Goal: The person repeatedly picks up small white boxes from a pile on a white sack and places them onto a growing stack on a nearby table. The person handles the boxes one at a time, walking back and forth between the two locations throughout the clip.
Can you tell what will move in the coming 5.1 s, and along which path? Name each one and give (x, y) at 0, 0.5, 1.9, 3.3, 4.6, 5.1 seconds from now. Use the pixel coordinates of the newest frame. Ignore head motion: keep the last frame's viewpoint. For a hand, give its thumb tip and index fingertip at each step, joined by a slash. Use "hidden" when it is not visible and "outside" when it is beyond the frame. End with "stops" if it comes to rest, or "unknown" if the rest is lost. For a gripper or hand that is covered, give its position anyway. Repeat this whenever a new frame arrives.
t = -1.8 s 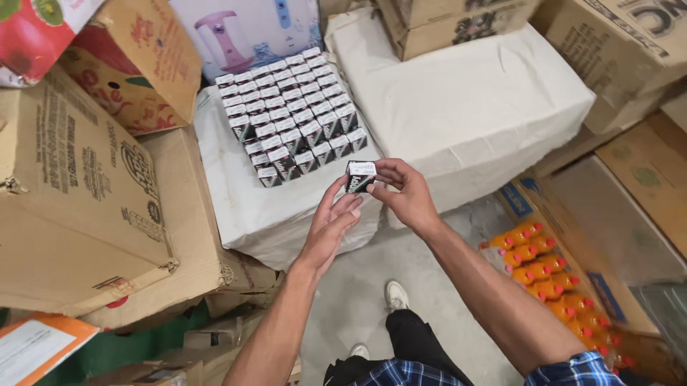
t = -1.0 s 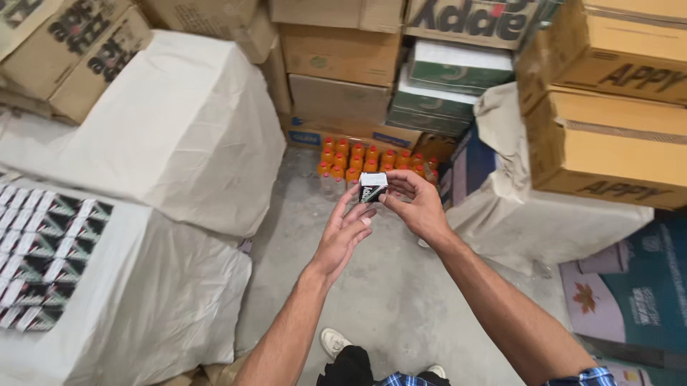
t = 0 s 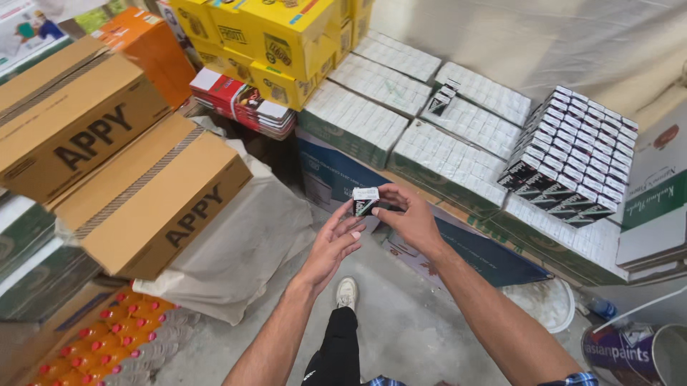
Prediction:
small black drink carton with white top: (365, 200) (425, 137) (444, 103) (421, 103) stops
left hand: (358, 237)/(349, 201) (410, 166)/(410, 144) (425, 106)/(424, 118) (193, 261)/(156, 240) outside outside
right hand: (373, 211)/(379, 187) (425, 164)/(436, 146) (440, 133)/(444, 123) (232, 210)/(203, 187) outside outside

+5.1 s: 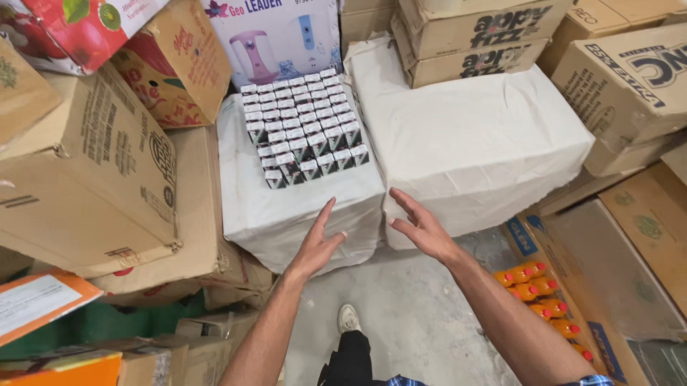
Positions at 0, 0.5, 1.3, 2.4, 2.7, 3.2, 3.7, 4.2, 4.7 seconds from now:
small black drink carton with white top: (288, 164) (288, 164) (329, 167) (517, 336) outside outside hidden hidden hidden
left hand: (345, 237)/(336, 199) (296, 191)/(275, 168) (331, 193)/(315, 161) (488, 353)/(504, 314) outside outside unknown
right hand: (389, 222)/(394, 189) (311, 180)/(313, 158) (337, 175)/(339, 154) (514, 348)/(543, 326) outside outside unknown

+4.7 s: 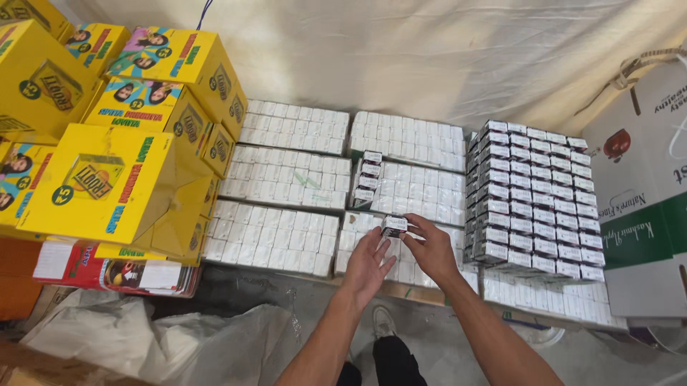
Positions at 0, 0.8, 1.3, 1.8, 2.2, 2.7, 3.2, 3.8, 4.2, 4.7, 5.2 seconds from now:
small black drink carton with white top: (394, 226) (387, 170) (383, 156) stops
left hand: (370, 232)/(378, 226) (398, 177)/(386, 177) (373, 199)/(357, 166) (281, 291)/(239, 262) outside outside unknown
right hand: (404, 237)/(406, 215) (397, 182)/(395, 164) (391, 168)/(387, 146) (310, 244)/(286, 215) outside outside unknown

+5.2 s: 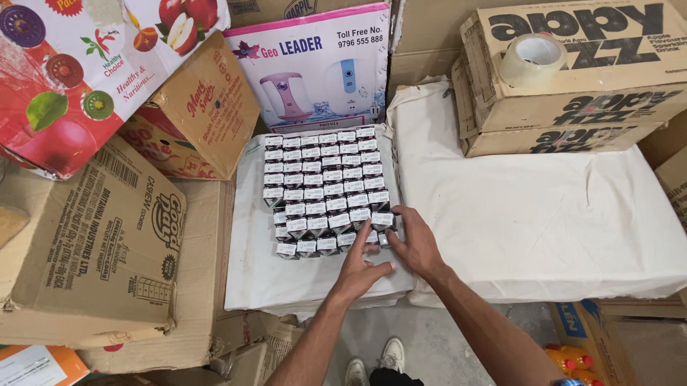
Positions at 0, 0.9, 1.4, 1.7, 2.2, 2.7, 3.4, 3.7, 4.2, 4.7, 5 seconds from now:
small black drink carton with white top: (382, 221) (427, 299) outside outside hidden hidden hidden hidden hidden hidden hidden
left hand: (392, 268)/(370, 220) (410, 338)/(413, 283) outside outside unknown
right hand: (389, 233)/(391, 208) (432, 318)/(448, 283) outside outside unknown

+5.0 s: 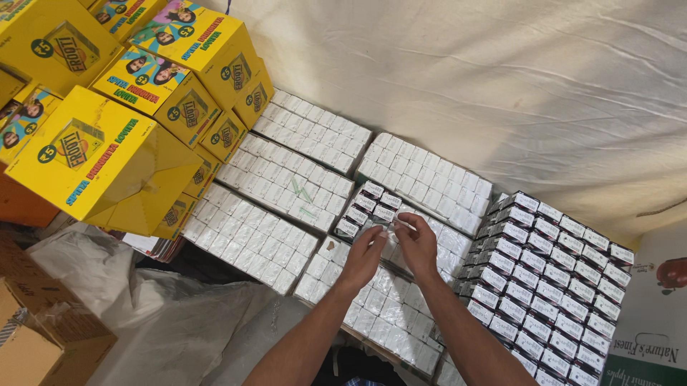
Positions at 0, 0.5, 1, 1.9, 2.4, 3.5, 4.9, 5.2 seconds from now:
left hand: (385, 232)/(382, 223) (312, 262)/(309, 213) (128, 377)/(102, 319) outside outside unknown
right hand: (396, 229)/(399, 215) (366, 230)/(363, 194) (209, 295)/(195, 253) outside outside unknown

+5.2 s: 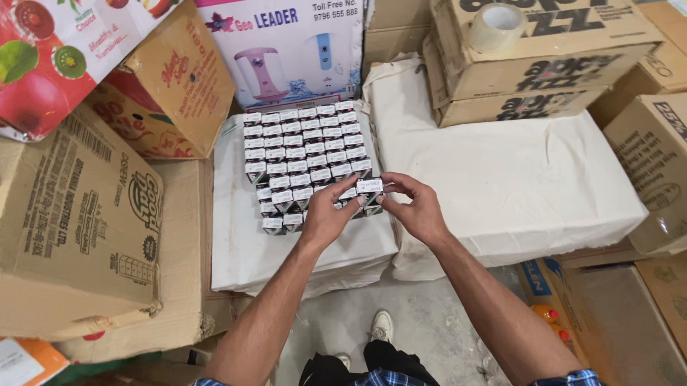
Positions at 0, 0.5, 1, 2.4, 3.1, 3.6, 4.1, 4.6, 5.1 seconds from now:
small black drink carton with white top: (369, 191) (453, 282) outside hidden hidden hidden hidden hidden hidden
left hand: (362, 201)/(359, 175) (435, 281)/(447, 253) outside unknown
right hand: (381, 201)/(382, 177) (456, 295)/(472, 270) outside unknown

